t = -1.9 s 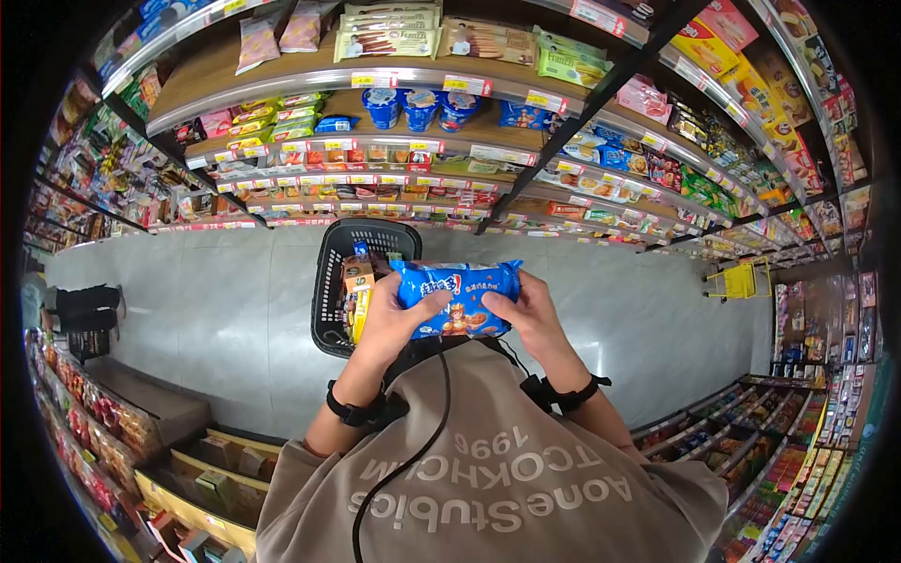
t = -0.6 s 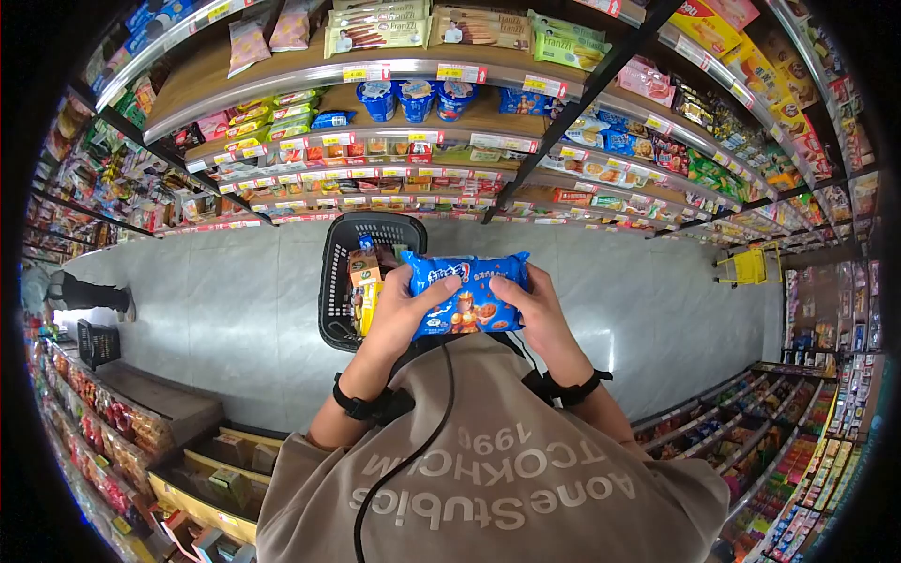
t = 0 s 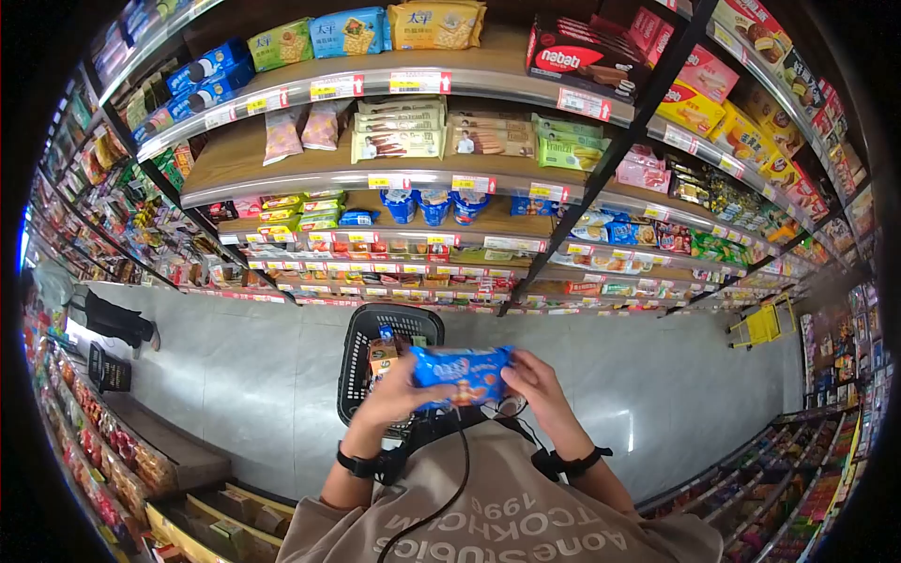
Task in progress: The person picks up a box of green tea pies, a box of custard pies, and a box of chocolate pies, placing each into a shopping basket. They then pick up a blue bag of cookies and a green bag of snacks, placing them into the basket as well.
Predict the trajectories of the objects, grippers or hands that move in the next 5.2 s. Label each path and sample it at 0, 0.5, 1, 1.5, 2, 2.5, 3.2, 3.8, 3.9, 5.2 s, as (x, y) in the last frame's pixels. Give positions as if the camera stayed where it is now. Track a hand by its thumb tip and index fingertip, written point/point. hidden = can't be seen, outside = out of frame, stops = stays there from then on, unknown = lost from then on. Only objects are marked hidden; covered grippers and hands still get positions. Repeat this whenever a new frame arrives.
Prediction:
blue bag of cookies: (462, 376) (364, 355) (382, 364) (377, 341) stops
dark blue snack pouch with yellow label: hidden hidden hidden hidden (466, 252) (491, 300) (614, 340) (673, 334) (677, 340) (719, 359)
left hand: (454, 393)/(448, 361) (360, 356)/(360, 353) (374, 385)/(375, 386) (417, 425)/(419, 429) (431, 413)/(431, 415) (425, 346)/(425, 334) (604, 335)/(603, 346) (676, 312)/(669, 329) (680, 320)/(671, 338) (723, 360)/(713, 362)
right hand: (508, 369)/(502, 358) (525, 368)/(517, 368) (517, 346)/(512, 351) (471, 261)/(482, 247) (479, 258)/(475, 251) (503, 291)/(503, 293) (635, 317)/(624, 328) (686, 308)/(678, 302) (687, 314)/(678, 308) (735, 336)/(727, 330)

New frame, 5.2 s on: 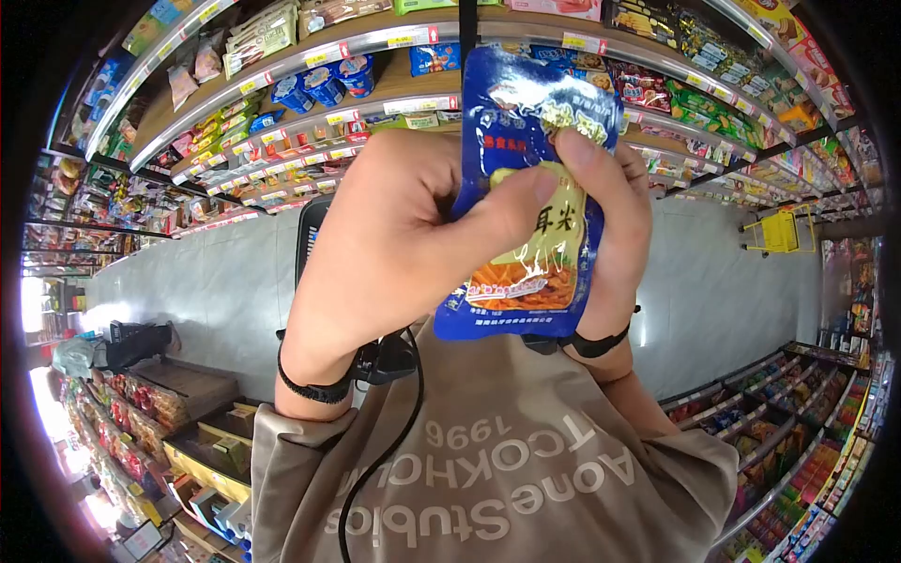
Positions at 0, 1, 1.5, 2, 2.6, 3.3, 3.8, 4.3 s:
dark blue snack pouch with yellow label: (528, 197) (524, 200) (515, 201) (515, 200) (516, 185) (512, 183) (513, 174) (495, 165)
left hand: (534, 198)/(526, 207) (528, 197)/(521, 198) (519, 187)/(505, 212) (496, 202)/(506, 201) (481, 213)/(495, 200) (499, 200)/(496, 196) (504, 197)/(496, 192) (481, 177)/(477, 176)
right hand: (572, 141)/(550, 128) (575, 139)/(547, 126) (555, 140)/(530, 131) (545, 153)/(525, 157) (561, 185)/(534, 173) (523, 194)/(507, 180) (526, 185)/(509, 171) (502, 187)/(496, 167)

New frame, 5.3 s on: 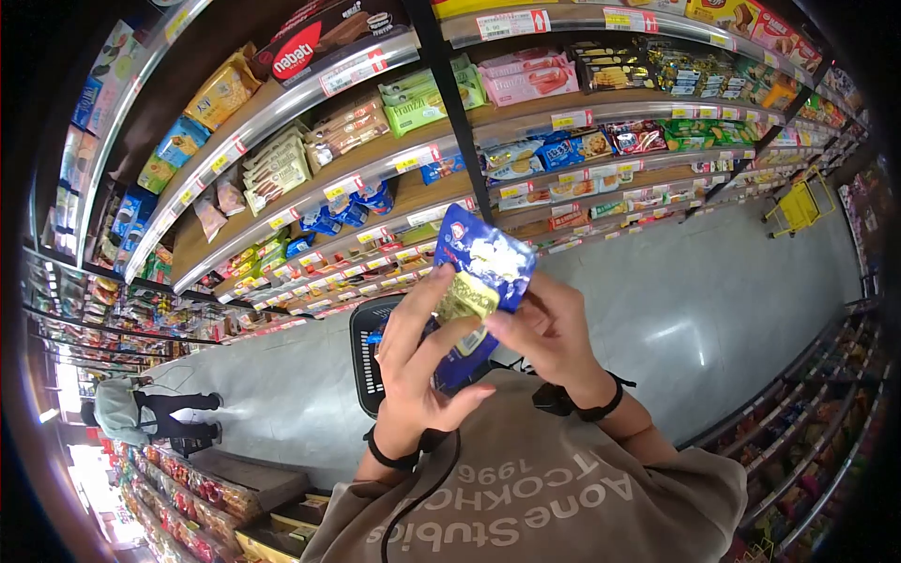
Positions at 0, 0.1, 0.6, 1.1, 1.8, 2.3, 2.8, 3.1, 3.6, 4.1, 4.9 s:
dark blue snack pouch with yellow label: (474, 296) (464, 301) (356, 368) (308, 413) (279, 425) (280, 414) (289, 411) (293, 411) (290, 417) (296, 431) (306, 447)
left hand: (499, 372)/(469, 320) (476, 381)/(449, 329) (328, 383)/(341, 381) (288, 420)/(307, 417) (269, 433)/(278, 427) (262, 410)/(277, 417) (275, 413)/(287, 407) (282, 417)/(287, 406) (284, 428)/(284, 413) (288, 436)/(292, 428) (297, 446)/(304, 439)
right hand: (491, 323)/(487, 270) (488, 308)/(478, 276) (373, 359)/(370, 346) (317, 425)/(312, 405) (283, 433)/(282, 420) (281, 425)/(281, 410) (293, 420)/(291, 403) (297, 419)/(296, 402) (293, 426)/(293, 405) (298, 440)/(298, 422) (305, 455)/(306, 439)

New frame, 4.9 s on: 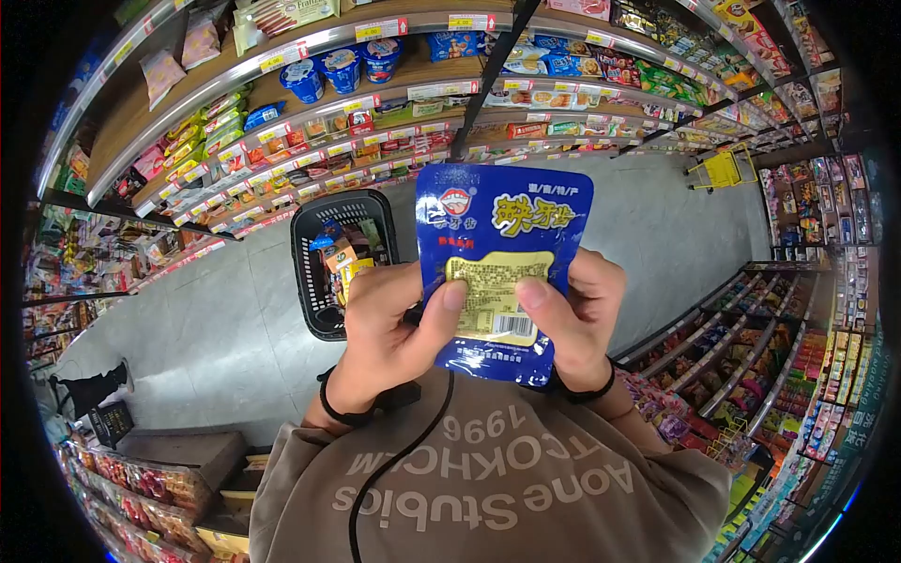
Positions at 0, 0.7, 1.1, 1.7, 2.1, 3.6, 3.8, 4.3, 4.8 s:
dark blue snack pouch with yellow label: (500, 274) (530, 291) (530, 292) (530, 271) (525, 267) (404, 243) (395, 223) (422, 170) (410, 124)
left hand: (462, 286)/(465, 273) (492, 305)/(498, 292) (495, 301)/(501, 286) (470, 296)/(483, 299) (475, 297)/(496, 291) (392, 260)/(390, 252) (383, 240)/(379, 229) (367, 176)/(357, 155) (391, 131)/(386, 111)
right hand: (519, 282)/(506, 255) (562, 299)/(533, 268) (564, 300)/(537, 268) (571, 272)/(536, 249) (561, 265)/(528, 242) (424, 246)/(425, 228) (411, 227)/(418, 220) (441, 169)/(436, 167) (434, 129)/(422, 120)

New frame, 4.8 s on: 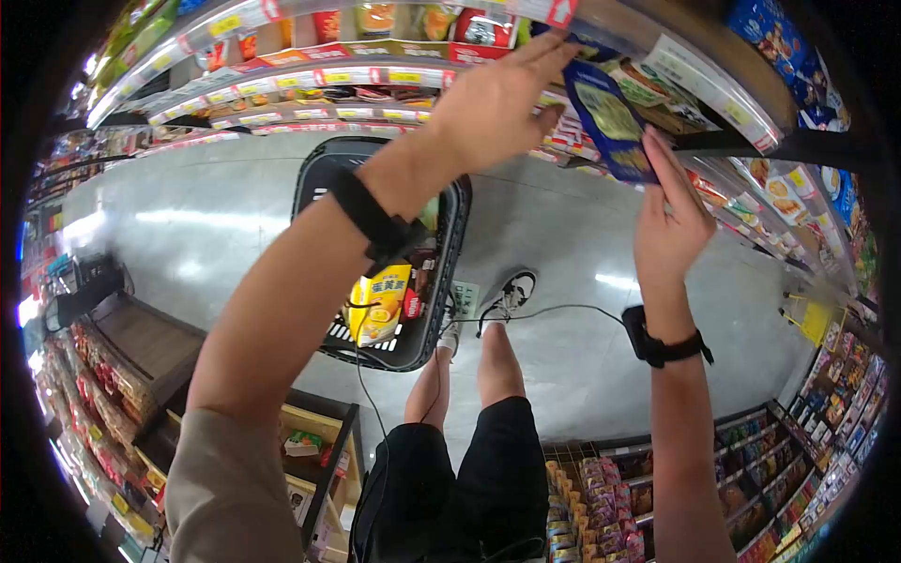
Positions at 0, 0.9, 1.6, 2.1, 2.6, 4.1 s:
dark blue snack pouch with yellow label: (611, 121) hidden hidden (575, 49) (566, 26) (555, 33)
left hand: (556, 106)/(569, 51) (533, 88)/(539, 36) (446, 362)/(441, 363) (430, 339)/(432, 336) (409, 333)/(411, 331) (391, 340)/(393, 341)
right hand: (660, 175)/(652, 137) (616, 77)/(606, 56) (589, 61)/(596, 53) (575, 65)/(589, 56) (576, 52)/(597, 49) (575, 77)/(564, 45)

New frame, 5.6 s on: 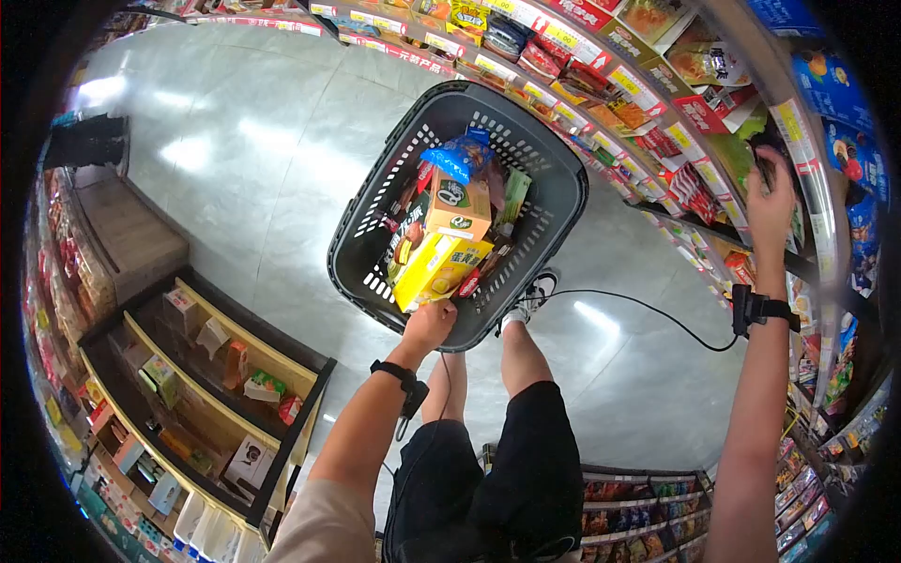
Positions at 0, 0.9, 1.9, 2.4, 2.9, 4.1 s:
left hand: (450, 312)/(449, 313) (438, 314)/(439, 313) (424, 361)/(424, 358) (435, 386)/(431, 383) (433, 391)/(430, 382) (593, 370)/(582, 359)
right hand: (757, 167)/(760, 149) (629, 244)/(639, 222) (566, 332)/(563, 334) (571, 396)/(569, 387) (568, 409)/(564, 411) (611, 454)/(604, 450)

